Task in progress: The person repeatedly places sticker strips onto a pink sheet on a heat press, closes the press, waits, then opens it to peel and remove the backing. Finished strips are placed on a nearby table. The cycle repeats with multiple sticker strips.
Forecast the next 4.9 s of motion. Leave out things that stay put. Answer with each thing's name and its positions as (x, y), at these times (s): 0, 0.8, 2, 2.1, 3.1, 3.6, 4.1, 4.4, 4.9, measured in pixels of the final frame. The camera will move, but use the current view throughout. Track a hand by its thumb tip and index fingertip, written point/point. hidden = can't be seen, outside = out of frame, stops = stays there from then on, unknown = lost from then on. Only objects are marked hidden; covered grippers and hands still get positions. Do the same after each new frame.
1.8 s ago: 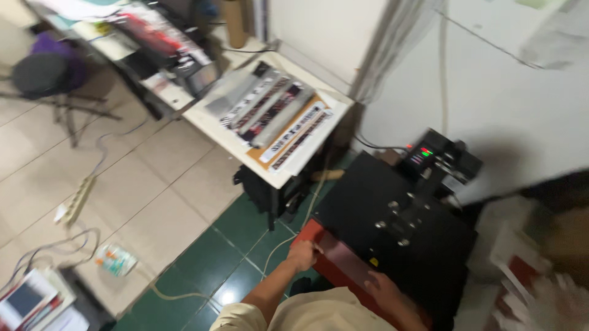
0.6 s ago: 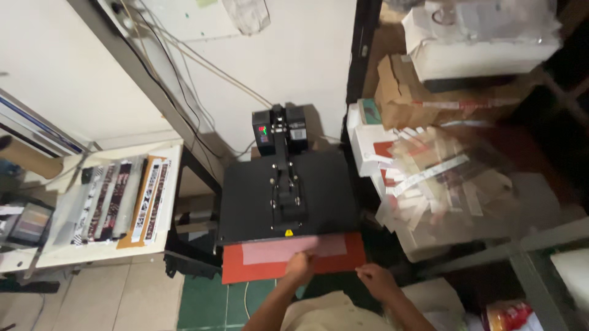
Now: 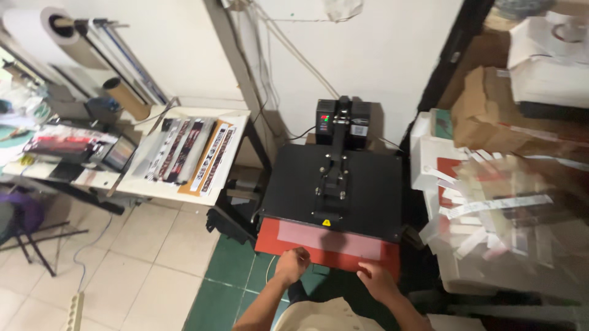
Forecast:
left hand: (308, 260)/(308, 255) (284, 239)/(283, 236) (343, 208)/(343, 182) (339, 202)/(338, 192) (295, 225)/(298, 206) (298, 243)/(298, 239) (297, 256)/(295, 251) (292, 266)/(291, 259) (317, 282)/(313, 277)
right hand: (356, 271)/(358, 262) (337, 260)/(343, 253) (368, 162)/(339, 163) (372, 158)/(345, 158) (348, 191)/(322, 192) (365, 253)/(356, 257) (338, 263)/(348, 261) (344, 269)/(351, 268) (365, 291)/(372, 285)

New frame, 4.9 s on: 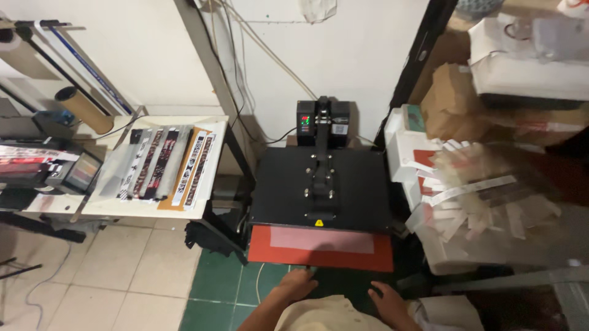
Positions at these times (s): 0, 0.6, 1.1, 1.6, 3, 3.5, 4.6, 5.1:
black heat press lid with lever handle: (321, 187) (321, 187) (321, 187) (321, 187) (321, 203) (323, 200) (330, 167) (325, 167)
left hand: (315, 284)/(310, 280) (312, 282)/(318, 281) (303, 286)/(301, 286) (303, 262)/(302, 255) (332, 240)/(329, 238) (333, 236)/(329, 236) (335, 115)/(334, 86) (340, 143)/(333, 127)
right hand: (364, 286)/(368, 279) (363, 292)/(366, 283) (358, 287)/(360, 276) (353, 269)/(357, 258) (339, 218)/(330, 224) (336, 207)/(329, 220) (354, 231)/(350, 233) (355, 281)/(357, 289)

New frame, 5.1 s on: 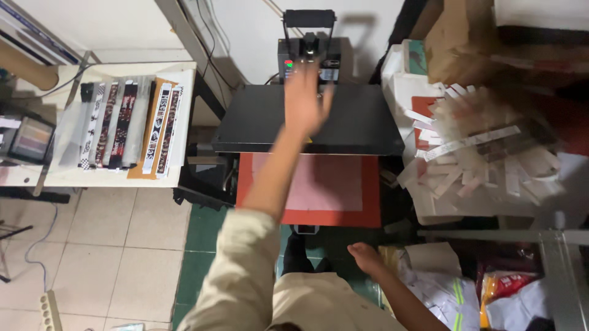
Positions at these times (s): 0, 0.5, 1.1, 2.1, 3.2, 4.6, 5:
red sliding press tray with pink sheet: (311, 186) (308, 185) (308, 199) stops
black strip with white Misery lettering: hidden hidden hidden hidden (322, 197) (266, 240) (287, 228)
white backing paper strip: hidden hidden (310, 172) (311, 182) (292, 199) (393, 204) (497, 143)
left hand: (327, 95)/(318, 74) (314, 250)/(310, 232) (315, 284)/(310, 258) (306, 176)/(309, 169) (285, 213)/(277, 194) (327, 230)/(326, 207) (329, 241)/(323, 231)
right hand: (342, 239)/(344, 244) (335, 239)/(336, 241) (337, 254)/(338, 256) (329, 260)/(334, 261) (319, 233)/(322, 225) (408, 199)/(408, 200) (510, 137)/(511, 139)

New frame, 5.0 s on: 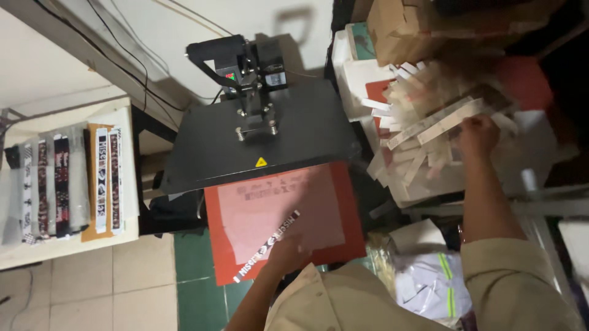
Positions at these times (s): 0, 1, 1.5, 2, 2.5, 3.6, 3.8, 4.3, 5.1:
black strip with white Misery lettering: (267, 246) (267, 246) (268, 246) (221, 237) (193, 282) (74, 261) (79, 231) (37, 182) (47, 194)
left hand: (309, 251)/(302, 241) (244, 285)/(243, 288) (241, 272)/(244, 276) (219, 247)/(219, 243) (193, 288)/(191, 284) outside (29, 286)/(32, 284) (64, 236)/(69, 233) (61, 239)/(65, 239)
right hand: (462, 112)/(464, 114) (338, 240)/(339, 232) (325, 247)/(329, 238) (258, 244)/(258, 232) (217, 285)/(208, 264) (153, 214)/(158, 212) (127, 177)/(133, 173) (31, 131)/(41, 133) (143, 225)/(147, 224)

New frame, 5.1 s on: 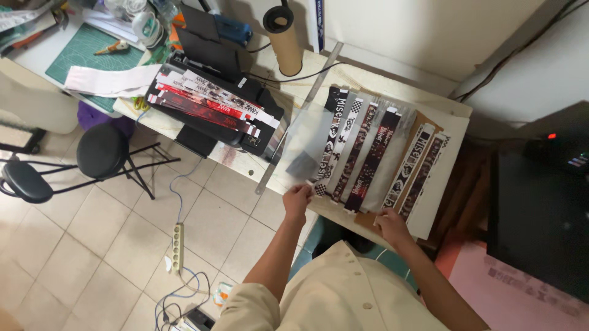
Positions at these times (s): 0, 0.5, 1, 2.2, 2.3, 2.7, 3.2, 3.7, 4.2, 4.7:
white-backed Misery sticker strip: (408, 170) (408, 170) (408, 170) (408, 170) (408, 170) (408, 170) (408, 170) (411, 176) (410, 176) (439, 191)
left hand: (309, 183)/(310, 184) (326, 185)/(318, 185) (309, 173)/(303, 167) (327, 158)/(317, 147) (328, 156)/(320, 146) (329, 151)/(323, 145) (366, 226)/(368, 217) (392, 229)/(393, 218) (388, 214)/(386, 213) (417, 205)/(420, 198)
right hand: (376, 220)/(376, 219) (378, 236)/(378, 242) (388, 241)/(386, 246) (398, 254)/(396, 258) (400, 255)/(398, 260) (398, 250)/(399, 253) (389, 227)/(401, 233) (392, 295)/(399, 298) (414, 316)/(417, 317) (451, 329)/(446, 325)

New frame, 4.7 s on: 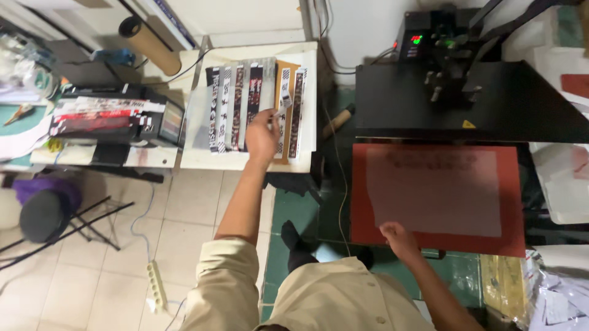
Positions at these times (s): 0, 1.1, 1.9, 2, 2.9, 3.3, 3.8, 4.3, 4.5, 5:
red sliding press tray with pink sheet: (436, 196) (436, 196) (436, 196) (436, 196) (436, 196) (436, 196) (436, 196) (427, 201) (429, 193) (434, 174)
white-backed Misery sticker strip: (284, 99) (384, 219) (459, 187) (455, 179) (441, 166) (442, 165) (446, 160) (446, 160) (446, 160) hidden
left hand: (277, 118)/(277, 112) (310, 185)/(311, 181) (381, 190)/(377, 190) (381, 183)/(375, 182) (404, 205)/(388, 183) (404, 206)/(388, 184) (413, 221)/(402, 202) (427, 251)/(425, 250) (424, 232)/(425, 232) (461, 173)/(456, 173)
right hand: (379, 224)/(379, 225) (443, 220)/(434, 211) (477, 197)/(475, 202) (471, 188)/(472, 196) (439, 207)/(450, 188) (442, 208)/(452, 189) (442, 208)/(452, 189) (438, 228)/(438, 213) (445, 258)/(436, 251) (456, 210)/(452, 200)

